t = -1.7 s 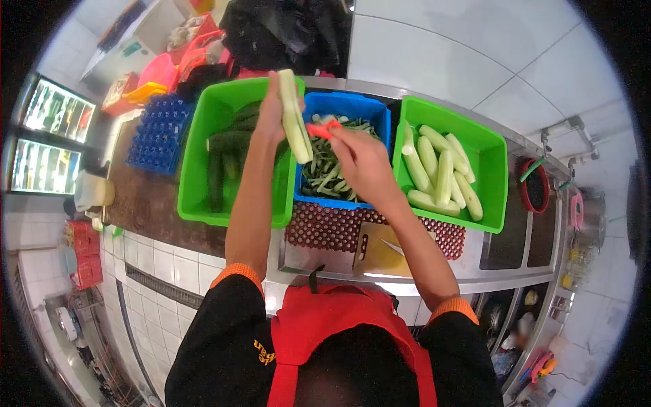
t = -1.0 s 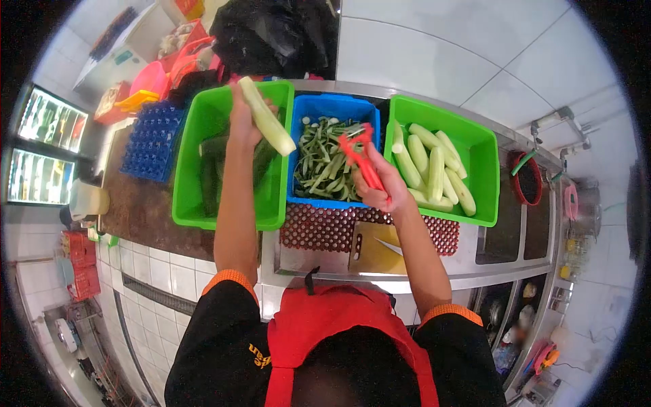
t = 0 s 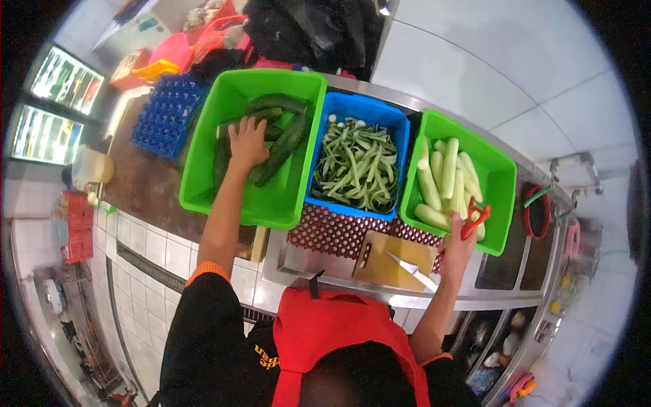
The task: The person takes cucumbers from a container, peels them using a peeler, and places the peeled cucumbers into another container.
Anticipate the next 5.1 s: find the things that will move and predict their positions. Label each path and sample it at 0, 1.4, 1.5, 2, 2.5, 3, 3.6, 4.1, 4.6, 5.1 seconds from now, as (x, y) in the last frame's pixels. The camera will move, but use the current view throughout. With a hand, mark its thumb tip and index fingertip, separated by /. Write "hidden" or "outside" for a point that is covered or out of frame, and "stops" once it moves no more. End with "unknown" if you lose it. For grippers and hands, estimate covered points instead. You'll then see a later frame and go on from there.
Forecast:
red vegetable peeler: (474, 218) (328, 148) (315, 176) (353, 86) (332, 127) (348, 92) (335, 136) (331, 160) (360, 86) (354, 87)
medium cucumber: (247, 132) (296, 102) (289, 99) (324, 128) (312, 117) (324, 120) (301, 108) (298, 107) (332, 129) (324, 128)
left hand: (263, 140)/(259, 119) (277, 86)/(309, 88) (258, 92)/(290, 83) (315, 96)/(336, 110) (301, 87)/(323, 102) (303, 88)/(333, 102) (278, 84)/(304, 86) (272, 84)/(304, 84) (321, 90)/(344, 104) (316, 92)/(338, 107)
right hand: (459, 215)/(459, 215) (342, 171)/(340, 157) (333, 187)/(330, 176) (368, 104)/(367, 94) (349, 142)/(348, 131) (365, 107)/(363, 98) (348, 149)/(347, 140) (344, 172)/(343, 164) (372, 104)/(371, 97) (370, 104)/(369, 93)

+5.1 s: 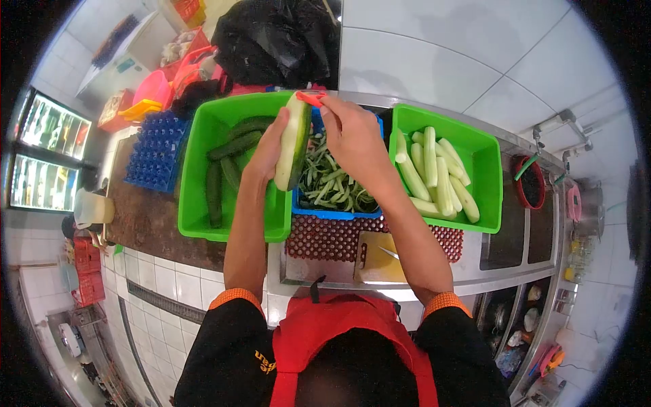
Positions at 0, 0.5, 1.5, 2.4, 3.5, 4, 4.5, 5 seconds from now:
red vegetable peeler: (311, 99) (307, 152) (316, 125) (308, 191) (295, 100) (318, 166) (312, 174) (340, 179)
medium cucumber: (293, 141) (274, 127) (292, 137) (269, 128) (295, 141) (269, 135) (268, 140) (278, 150)
left hand: (282, 109)/(306, 119) (245, 105)/(274, 103) (271, 103)/(297, 111) (238, 115)/(263, 109) (271, 110)/(293, 108) (238, 121)/(263, 114) (233, 129)/(261, 118) (252, 125)/(277, 125)
right hand: (328, 110)/(326, 101) (323, 164)/(319, 154) (334, 137)/(332, 127) (324, 200)/(320, 191) (309, 107)/(308, 101) (334, 180)/(332, 171) (326, 190)/(323, 180) (350, 179)/(347, 171)

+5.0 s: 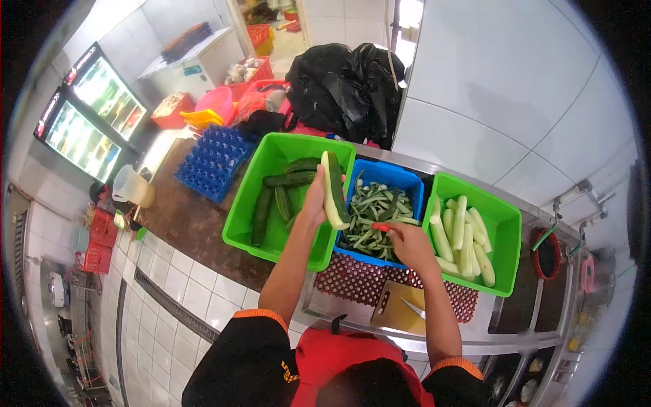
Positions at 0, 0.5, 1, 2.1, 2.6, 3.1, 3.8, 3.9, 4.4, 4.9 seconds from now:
red vegetable peeler: (384, 227) (369, 159) (357, 211) (365, 192) (370, 217) (365, 149) (360, 147) (351, 175) (384, 198) (474, 263)
medium cucumber: (335, 191) (353, 199) (321, 161) (335, 174) (329, 172) (346, 188) (348, 178) (341, 169) (339, 171) (452, 230)
left hand: (318, 164)/(338, 170) (342, 166)/(362, 176) (294, 142)/(317, 144) (313, 149)/(334, 156) (312, 147)/(328, 153) (340, 154)/(359, 167) (332, 144)/(354, 152) (323, 141)/(346, 147) (313, 145)/(339, 145) (337, 179)/(323, 169)
right hand: (393, 228)/(391, 221) (378, 175)/(378, 166) (367, 220)/(365, 212) (374, 203)/(373, 198) (377, 228)/(376, 225) (376, 162)/(375, 153) (366, 162)/(365, 157) (361, 185)/(359, 180) (382, 214)/(383, 210) (465, 255)/(474, 258)

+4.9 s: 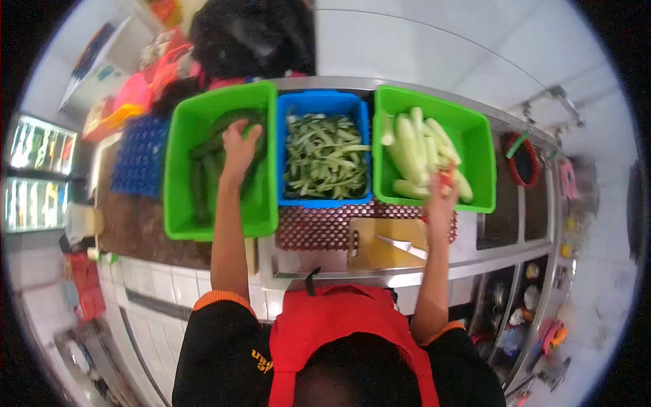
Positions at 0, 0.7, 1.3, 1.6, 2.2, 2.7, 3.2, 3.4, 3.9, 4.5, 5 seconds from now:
red vegetable peeler: (445, 183) (364, 150) (287, 79) (288, 167) (278, 64) (283, 154) (271, 79) (266, 64) (268, 118) (271, 76) (287, 182)
large cucumber: (253, 158) (239, 141) (276, 131) (246, 112) (271, 131) (247, 121) (262, 123) (269, 127) (263, 126) (263, 127) (236, 115)
left hand: (260, 127)/(243, 120) (222, 136)/(244, 132) (250, 114)/(282, 116) (215, 105)/(244, 98) (249, 106)/(278, 111) (222, 106)/(248, 100) (237, 101)/(269, 104) (244, 102)/(267, 100) (246, 105)/(255, 102) (236, 107)/(272, 110) (206, 106)/(232, 96)
right hand: (432, 176)/(443, 176) (373, 166)/(370, 154) (302, 93)/(304, 89) (303, 176)/(301, 169) (297, 72)/(293, 63) (301, 163)/(296, 154) (287, 89)/(284, 83) (282, 73)/(281, 63) (285, 127)/(284, 123) (286, 88)/(285, 83) (302, 177)/(304, 178)

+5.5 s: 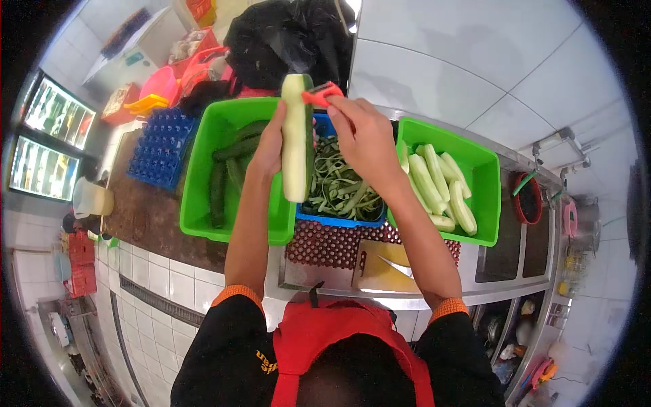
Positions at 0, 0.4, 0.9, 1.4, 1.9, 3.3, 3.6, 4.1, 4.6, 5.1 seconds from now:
red vegetable peeler: (321, 96) (317, 94) (306, 142) (301, 79) (325, 156) (306, 132) (298, 84) (308, 157) (300, 141) (335, 156)
large cucumber: (297, 137) (301, 152) (284, 134) (289, 133) (268, 123) (269, 135) (288, 144) (257, 128) (263, 125) (263, 133)
left hand: (280, 101)/(310, 113) (288, 108)/(313, 121) (267, 100)/(291, 108) (266, 94)/(292, 100) (239, 90)/(272, 96) (237, 96)/(275, 103) (267, 93)/(298, 102) (216, 97)/(254, 94) (221, 95)/(257, 91) (222, 109)/(255, 96)
right hand: (337, 110)/(335, 99) (334, 105)/(332, 101) (318, 156)/(317, 149) (314, 93)/(314, 85) (344, 160)/(340, 155) (322, 146)/(318, 138) (313, 94)/(310, 89) (321, 169)/(319, 158) (316, 155)/(314, 152) (326, 173)/(330, 163)

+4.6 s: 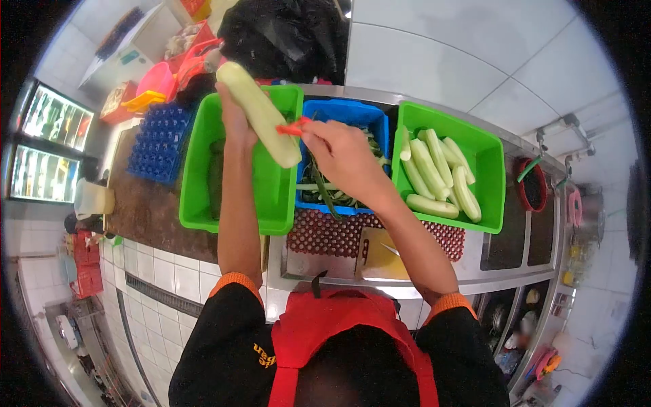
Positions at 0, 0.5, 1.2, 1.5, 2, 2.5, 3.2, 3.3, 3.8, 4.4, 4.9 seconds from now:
red vegetable peeler: (295, 128) (332, 143) (306, 79) (294, 76) (299, 152) (306, 90) (304, 182) (309, 156) (287, 65) (315, 140) (287, 78)
large cucumber: (258, 114) (259, 122) (301, 134) (288, 134) (268, 124) (287, 136) (261, 115) (261, 113) (283, 122) (247, 122) (280, 139)
left hand: (214, 86)/(251, 80) (216, 100)/(249, 85) (274, 101)/(308, 104) (270, 106)/(298, 110) (244, 97)/(271, 99) (266, 101)/(299, 111) (224, 97)/(252, 91) (223, 93)/(253, 86) (261, 92)/(279, 88) (207, 98)/(240, 93) (256, 99)/(287, 103)
right hand: (311, 141)/(309, 139) (323, 160)/(328, 150) (327, 94)/(323, 79) (315, 91)/(315, 84) (312, 162)/(309, 155) (321, 102)/(320, 95) (316, 188)/(315, 183) (321, 169)/(319, 163) (298, 80)/(297, 70) (332, 155)/(330, 148) (305, 94)/(307, 87)

